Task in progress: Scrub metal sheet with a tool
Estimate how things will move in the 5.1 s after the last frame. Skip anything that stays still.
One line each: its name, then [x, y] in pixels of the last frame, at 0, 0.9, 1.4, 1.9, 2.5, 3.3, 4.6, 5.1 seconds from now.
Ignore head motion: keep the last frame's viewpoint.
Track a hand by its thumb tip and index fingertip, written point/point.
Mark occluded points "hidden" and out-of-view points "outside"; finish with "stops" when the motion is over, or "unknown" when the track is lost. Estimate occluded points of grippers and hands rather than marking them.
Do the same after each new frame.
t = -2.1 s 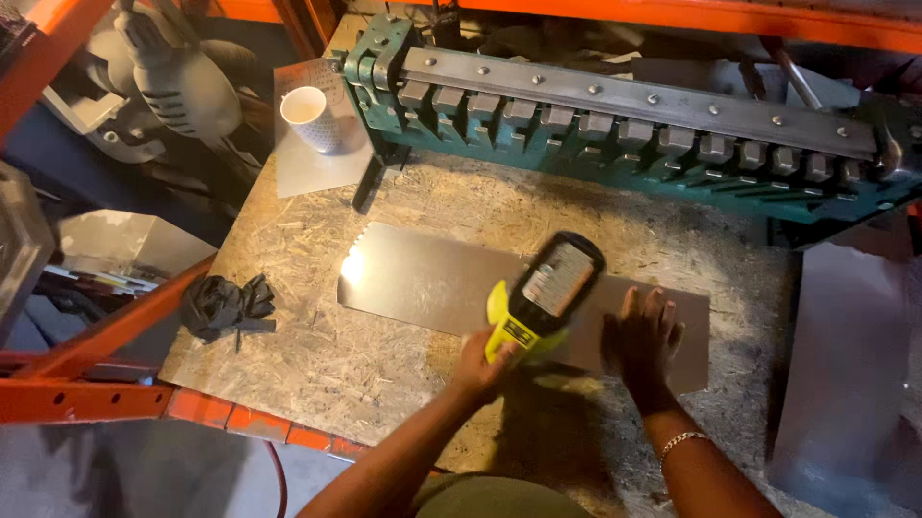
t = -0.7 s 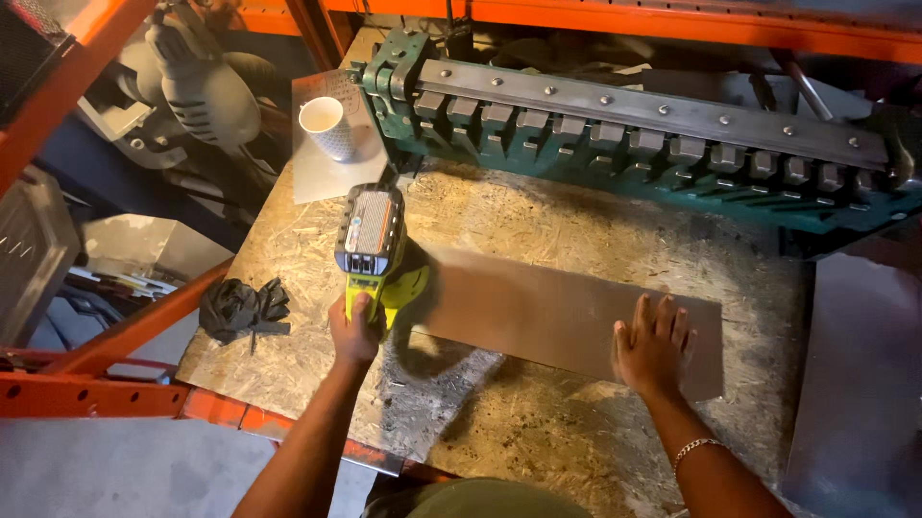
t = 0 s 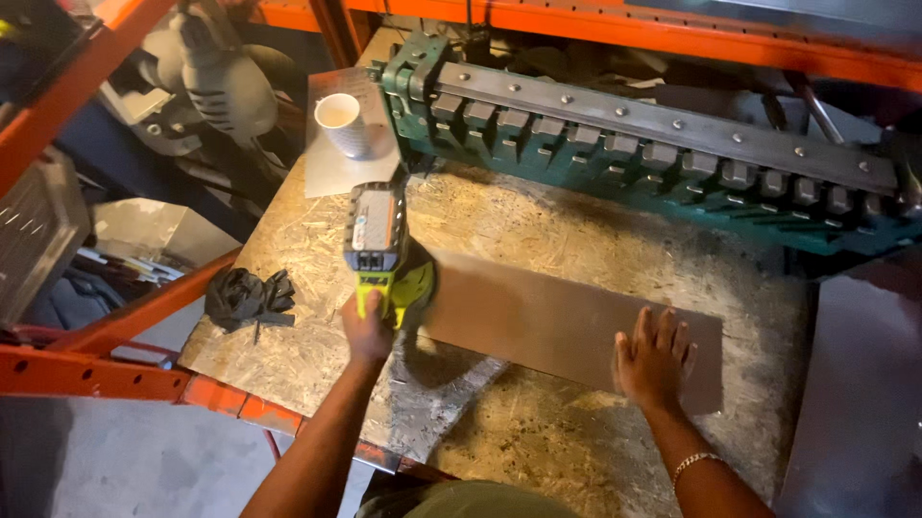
yellow-green cordless buffer: [383, 259] [376, 280] [397, 269] [393, 237] [379, 289] [459, 259] [395, 260] [468, 270]
left hand: [371, 288]/[379, 303] [360, 313]/[372, 331] [388, 299]/[396, 317] [380, 265]/[391, 284] [362, 325]/[373, 348] [448, 293]/[453, 312] [398, 295]/[410, 312] [462, 310]/[462, 325]

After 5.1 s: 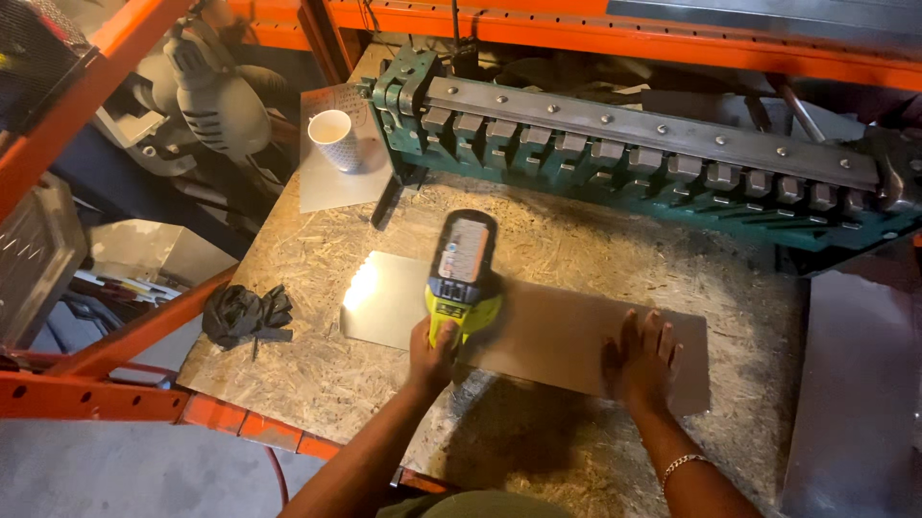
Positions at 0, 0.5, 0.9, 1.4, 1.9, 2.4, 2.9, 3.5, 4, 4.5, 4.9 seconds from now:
yellow-green cordless buffer: [461, 279] [449, 288] [371, 289] [417, 298] [517, 315] [486, 300] [368, 293] [444, 275] [540, 285] [584, 318] [506, 297]
left hand: [456, 319]/[457, 334] [429, 326]/[436, 346] [366, 319]/[380, 339] [411, 339]/[416, 350] [498, 358]/[495, 373] [478, 342]/[478, 362] [367, 331]/[376, 349] [435, 309]/[441, 328] [524, 319]/[523, 336] [560, 355]/[557, 371] [480, 339]/[483, 355]

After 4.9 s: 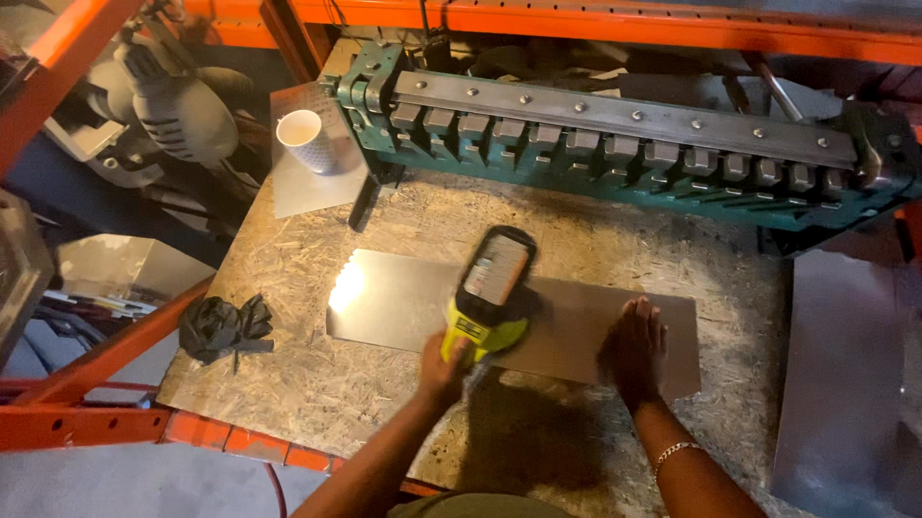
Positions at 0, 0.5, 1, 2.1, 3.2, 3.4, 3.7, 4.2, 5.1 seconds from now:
yellow-green cordless buffer: [488, 295] [379, 279] [418, 286] [628, 294] [635, 305] [586, 295] [521, 297] [541, 331] [724, 329]
left hand: [464, 339]/[468, 355] [382, 315]/[397, 339] [441, 320]/[450, 330] [409, 311]/[387, 284] [406, 314]/[380, 291] stops
right hand: [612, 333]/[631, 304] [611, 330]/[631, 304] [532, 318]/[526, 310] [657, 325]/[643, 338] [656, 337]/[645, 348] [609, 328]/[601, 339] [544, 332]/[538, 344] [586, 375]/[574, 388] [765, 370]/[745, 385]

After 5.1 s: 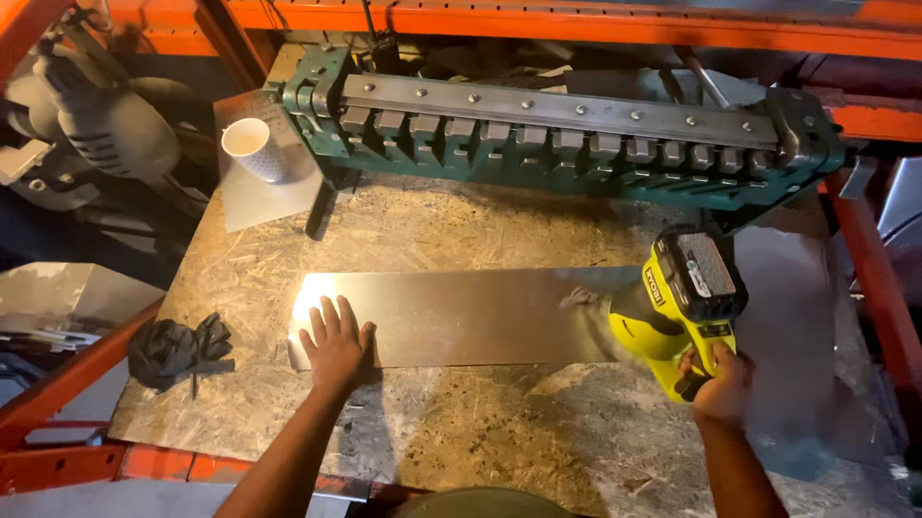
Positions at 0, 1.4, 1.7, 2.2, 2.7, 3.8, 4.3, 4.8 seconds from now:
yellow-green cordless buffer: [677, 308] [290, 293] [169, 289] [106, 244] [168, 262] [229, 261] stops
long metal sheet with clipped corners: [480, 317] [480, 317] [480, 317] [480, 317] [480, 317] [507, 324] [514, 323] [516, 368]
left hand: [368, 325]/[341, 299] [337, 345]/[272, 304] [251, 321]/[227, 316] [173, 327]/[152, 320] [162, 349]/[142, 342] [325, 375]/[312, 361] [327, 337]/[309, 352] [275, 384]/[280, 380]
right hand: [715, 343]/[699, 358] [360, 392]/[359, 354] [213, 350]/[248, 360] [135, 329]/[177, 303] [464, 347]/[466, 342] [678, 353]/[681, 355] [687, 351]/[702, 359] [742, 368]/[743, 359]

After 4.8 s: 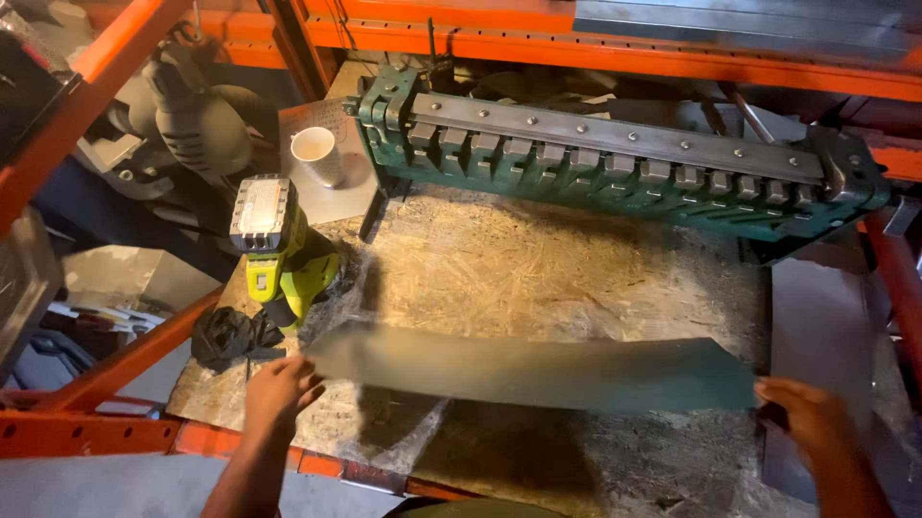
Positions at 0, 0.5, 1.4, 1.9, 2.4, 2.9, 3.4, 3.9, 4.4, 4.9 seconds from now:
yellow-green cordless buffer: [279, 249] [279, 249] [279, 249] [279, 249] [279, 249] [277, 230] [269, 214] [378, 225] [403, 238] [420, 245]
long metal sheet with clipped corners: [533, 370] [526, 375] [531, 332] [536, 323] [529, 327] [534, 336] stops
left hand: [308, 363]/[312, 361] [304, 360]/[311, 354] [368, 250]/[360, 272] [415, 281]/[402, 264] [422, 310]/[398, 278] [285, 272]/[257, 260] [272, 255]/[263, 270] [321, 287]/[326, 289] [363, 293]/[356, 298] [369, 328]/[372, 321]
right hand: [758, 387]/[759, 378] [767, 410]/[757, 407] [715, 305]/[708, 326] [664, 321]/[680, 322] [586, 371]/[607, 341] [584, 367]/[608, 342] [592, 369]/[609, 342] [494, 295]/[466, 277] [548, 331]/[537, 342] [548, 335]/[552, 313]

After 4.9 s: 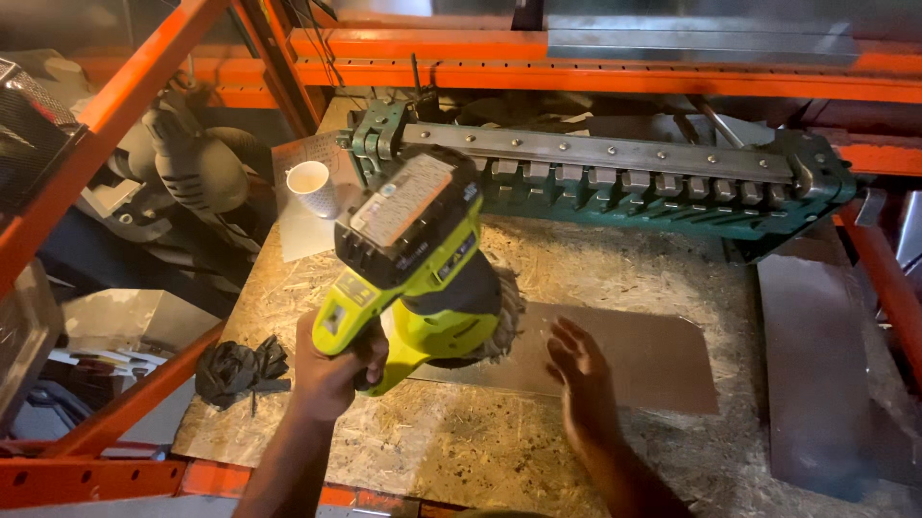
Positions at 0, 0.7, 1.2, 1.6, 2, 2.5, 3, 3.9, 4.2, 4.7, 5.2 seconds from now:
yellow-green cordless buffer: [424, 265] [432, 276] [441, 273] [447, 267] [490, 280] [634, 305] [672, 329] [699, 343] [698, 344] [697, 345] [715, 350]
left hand: [381, 347]/[383, 340] [401, 346]/[399, 346] [400, 324]/[392, 341] [409, 329]/[402, 339] [465, 338]/[453, 345] [632, 351]/[624, 347] [686, 383]/[673, 375] [455, 328]/[433, 299] [427, 346]/[403, 310] stops
right hand: [550, 343]/[552, 322] [518, 346]/[518, 362] [553, 293]/[546, 299] [535, 312]/[531, 312] [563, 320]/[558, 308] [659, 333]/[632, 330] [697, 377]/[686, 378] [735, 392]/[706, 392] [718, 394]/[688, 394] [722, 390]/[691, 398] [715, 387]/[708, 405]

